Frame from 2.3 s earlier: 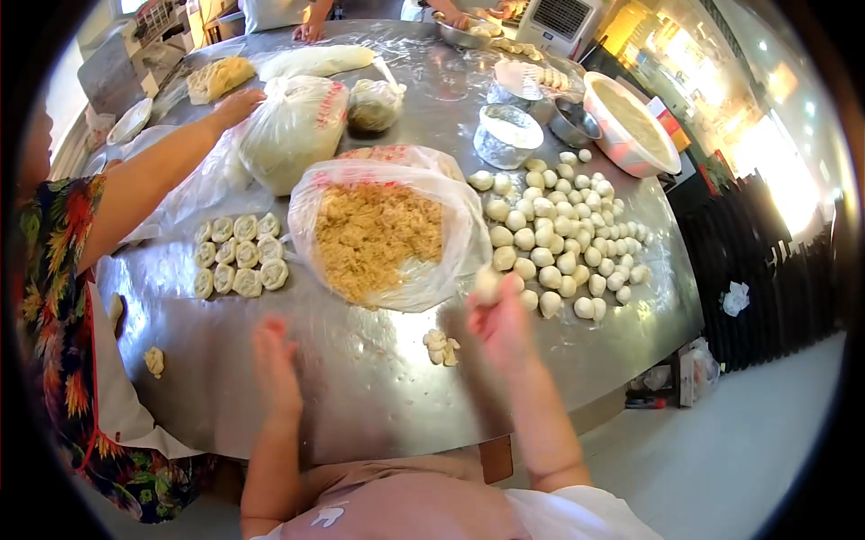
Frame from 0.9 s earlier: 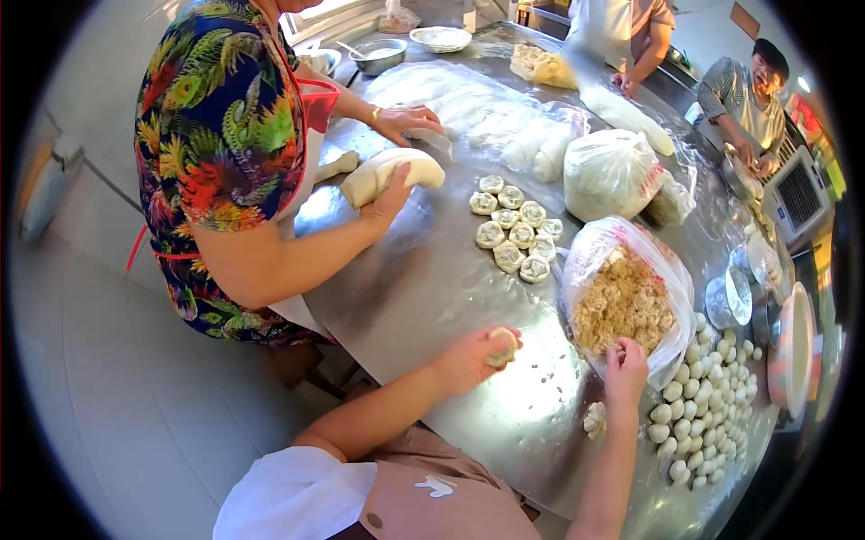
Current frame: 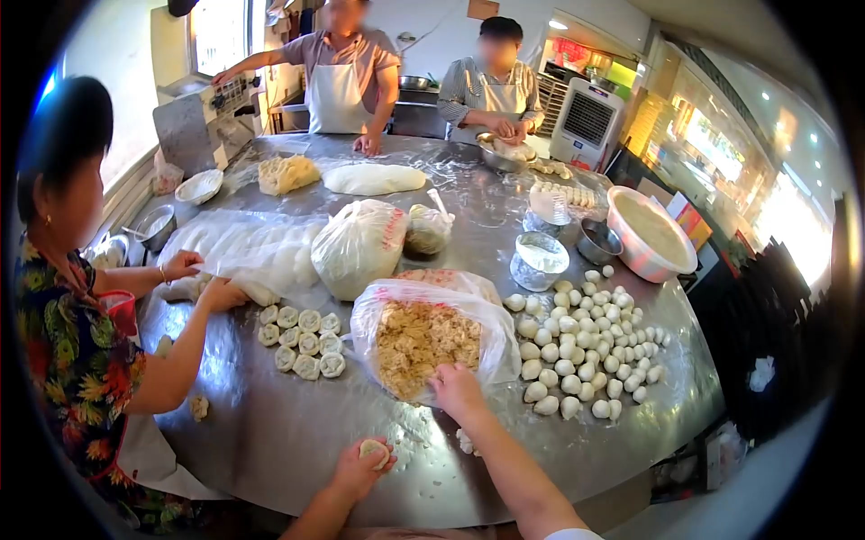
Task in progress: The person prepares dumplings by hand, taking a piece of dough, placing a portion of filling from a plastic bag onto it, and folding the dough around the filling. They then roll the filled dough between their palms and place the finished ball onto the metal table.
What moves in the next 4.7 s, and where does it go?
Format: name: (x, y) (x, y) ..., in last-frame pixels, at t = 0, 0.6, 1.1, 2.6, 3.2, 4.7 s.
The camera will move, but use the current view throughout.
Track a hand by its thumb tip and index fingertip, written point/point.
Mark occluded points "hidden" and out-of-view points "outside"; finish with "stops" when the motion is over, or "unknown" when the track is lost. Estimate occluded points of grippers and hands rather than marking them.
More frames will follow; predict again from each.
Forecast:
dumpling dough piece: (373, 452) (375, 454) (369, 456) (367, 422) (355, 428) (368, 445)
left hand: (381, 450)/(382, 441) (374, 451)/(378, 441) (376, 446)/(380, 437) (382, 418)/(390, 409) (369, 419)/(378, 410) (399, 437)/(404, 425)
right hand: (432, 383)/(439, 374) (434, 380)/(440, 369) (439, 379)/(442, 373) (393, 429)/(390, 420) (403, 403)/(407, 371) (378, 452)/(381, 430)

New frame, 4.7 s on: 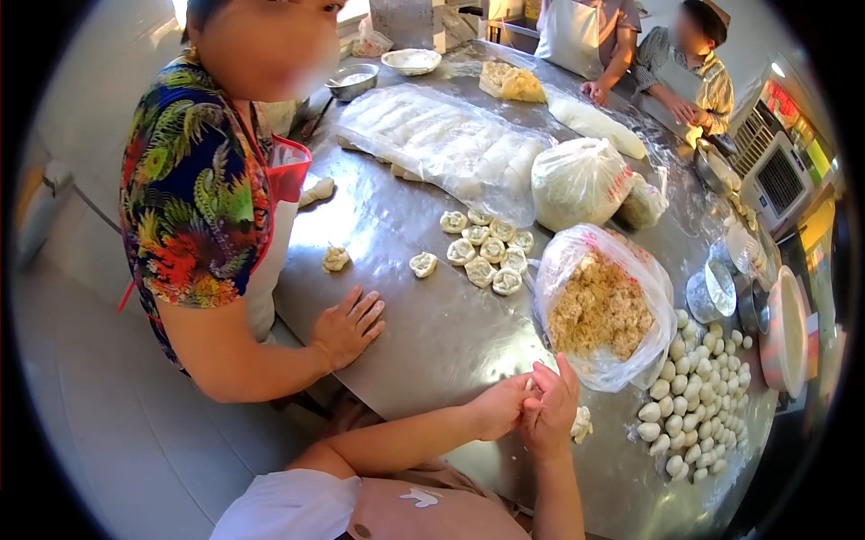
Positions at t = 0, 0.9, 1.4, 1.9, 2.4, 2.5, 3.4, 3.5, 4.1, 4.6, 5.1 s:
dumpling dough piece: (532, 386) (559, 386) (548, 379) (536, 373) (523, 365) (516, 365) (514, 378) (515, 378) (516, 374) (517, 371) (534, 367)
left hand: (543, 389)/(552, 380) (556, 388)/(569, 370) (547, 370)/(551, 332) (563, 377)/(569, 363) (516, 340)/(539, 330) (530, 357)/(543, 355) (522, 370)/(545, 338) (524, 366)/(542, 377) (514, 357)/(525, 371) (520, 346)/(534, 365) (539, 340)/(555, 343)
right hand: (528, 396)/(539, 374) (601, 380)/(566, 347) (544, 374)/(553, 352) (611, 383)/(580, 340) (552, 372)/(531, 354) (551, 372)/(523, 354) (554, 374)/(511, 369) (548, 380)/(509, 366) (512, 379)/(505, 362) (526, 369)/(512, 359) (559, 361)/(530, 345)

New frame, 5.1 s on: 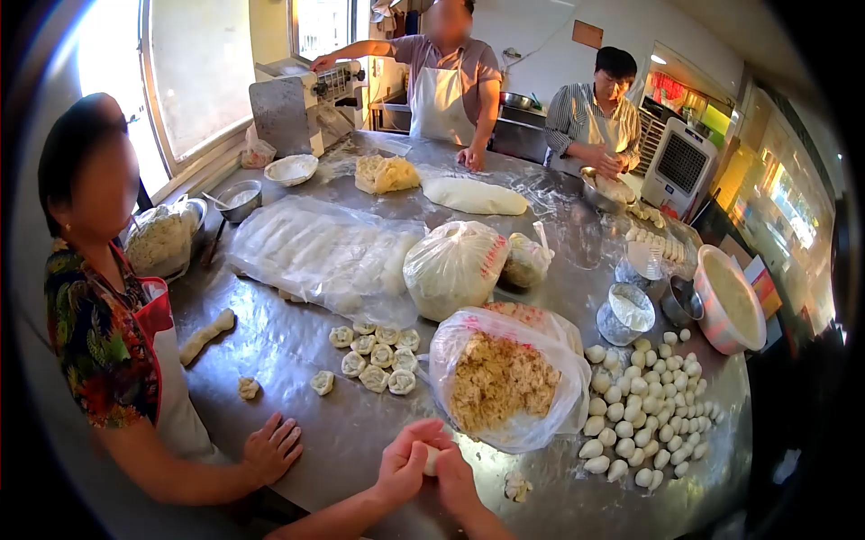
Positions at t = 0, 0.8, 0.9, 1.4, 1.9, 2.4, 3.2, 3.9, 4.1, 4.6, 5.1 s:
dumpling dough piece: (430, 460) hidden hidden hidden (447, 518) (416, 520) (404, 504) (400, 502) (401, 499) (404, 482) (407, 482)
left hand: (423, 439)/(442, 437) (458, 475)/(450, 469) (456, 485)/(452, 473) (446, 506)/(448, 496) (457, 523)/(468, 514) (428, 479)/(421, 514) (412, 474)/(419, 494) (404, 462)/(402, 495) (403, 455)/(399, 489) (386, 458)/(406, 455) (393, 475)/(420, 462)
right hand: (453, 450)/(426, 440) (464, 475)/(471, 464) (453, 487)/(461, 474) (438, 506)/(443, 497) (529, 497)/(529, 491) (504, 502)/(512, 494) (497, 489)/(511, 473) (492, 493)/(505, 478) (464, 489)/(483, 469) (411, 477)/(404, 473) (431, 482)/(413, 481)

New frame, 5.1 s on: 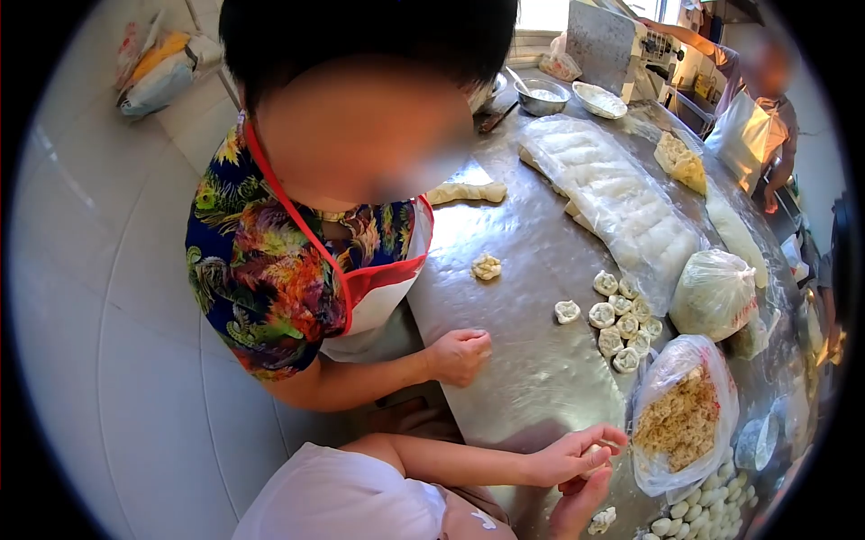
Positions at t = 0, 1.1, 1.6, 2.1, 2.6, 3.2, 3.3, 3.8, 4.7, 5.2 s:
dumpling dough piece: (566, 312) (566, 312) (566, 312) (566, 312) (566, 312) (568, 331) (566, 332) (569, 366) (604, 457) (592, 467)
left hand: (609, 450)/(621, 448) (576, 416)/(579, 384) (550, 440)/(564, 396) (565, 441)/(581, 402) (582, 352)/(566, 320) (576, 343)/(571, 320) (574, 342)/(573, 319) (580, 381)/(582, 367) (619, 457)/(621, 457) (608, 462)/(610, 467)
right hand: (611, 471)/(587, 457) (701, 513)/(696, 494) (624, 473)/(623, 469) (558, 461)/(563, 465) (575, 443)/(579, 447) (592, 444)/(597, 440) (625, 439)/(634, 433) (666, 405)/(676, 398) (687, 422)/(690, 419) (686, 435)/(685, 436)

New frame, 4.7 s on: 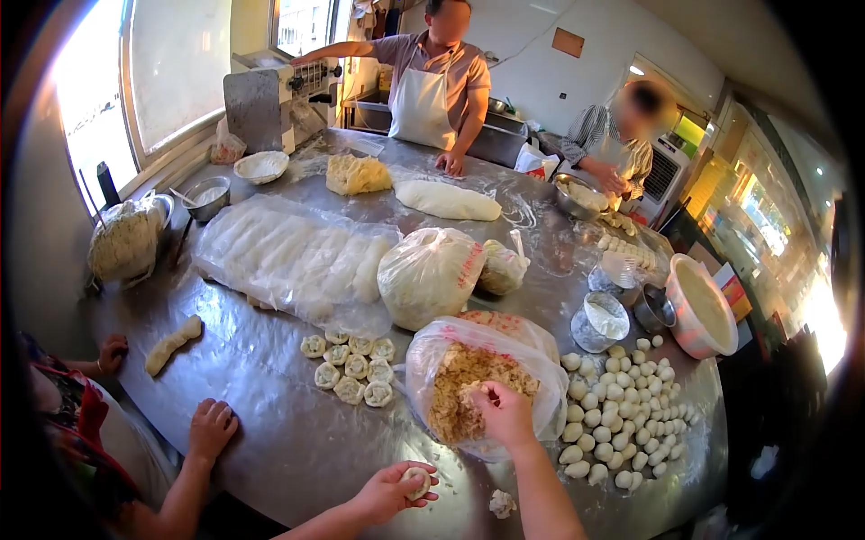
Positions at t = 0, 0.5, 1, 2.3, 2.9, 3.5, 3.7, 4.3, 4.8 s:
dumpling dough piece: (416, 482) (412, 494) (426, 471) (437, 451) (424, 452) (437, 479) (434, 487) hidden hidden
lump of brown filling: (472, 394) (488, 403) (475, 425) hidden hidden (441, 482) hidden hidden hidden
left hand: (423, 475)/(433, 472) (413, 486)/(428, 487) (435, 477)/(439, 461) (436, 444)/(443, 433) (429, 450)/(433, 438) (438, 472)/(450, 465) (426, 488)/(444, 480) (435, 493)/(448, 477) (444, 506)/(453, 481)
right hand: (474, 396)/(480, 390) (496, 403)/(499, 403) (484, 426)/(478, 421) (447, 454)/(446, 443) (440, 463)/(436, 453) (439, 502)/(459, 461) (419, 509)/(441, 474) (436, 492)/(437, 481) (456, 486)/(427, 468)

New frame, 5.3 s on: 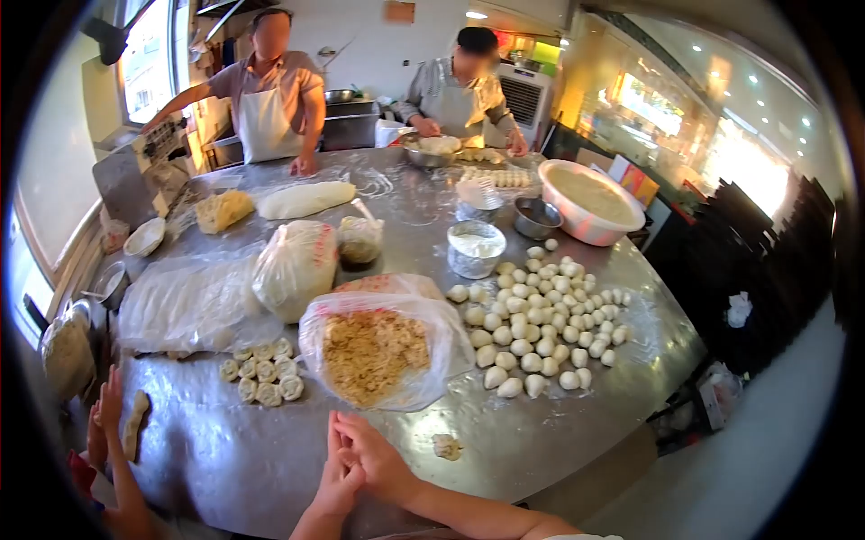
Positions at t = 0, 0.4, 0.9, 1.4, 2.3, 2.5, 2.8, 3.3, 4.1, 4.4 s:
dumpling dough piece: hidden hidden hidden hidden (315, 437) (324, 431) (338, 451) (350, 450) (368, 447) (382, 445)
left hand: (357, 463)/(346, 417) (414, 505)/(387, 437) (399, 493)/(381, 448) (370, 462)/(368, 458) (266, 419)/(307, 424) (261, 428)/(313, 406) (315, 430)/(346, 440) (334, 425)/(367, 443) (378, 427)/(399, 432) (365, 432)/(386, 418)
right hand: (343, 447)/(348, 422) (344, 435)/(355, 407) (344, 420)/(351, 402) (358, 460)/(357, 452) (370, 455)/(376, 419) (328, 445)/(334, 419) (334, 453)/(332, 441) (359, 443)/(351, 431) (392, 439)/(373, 441) (404, 426)/(373, 440)

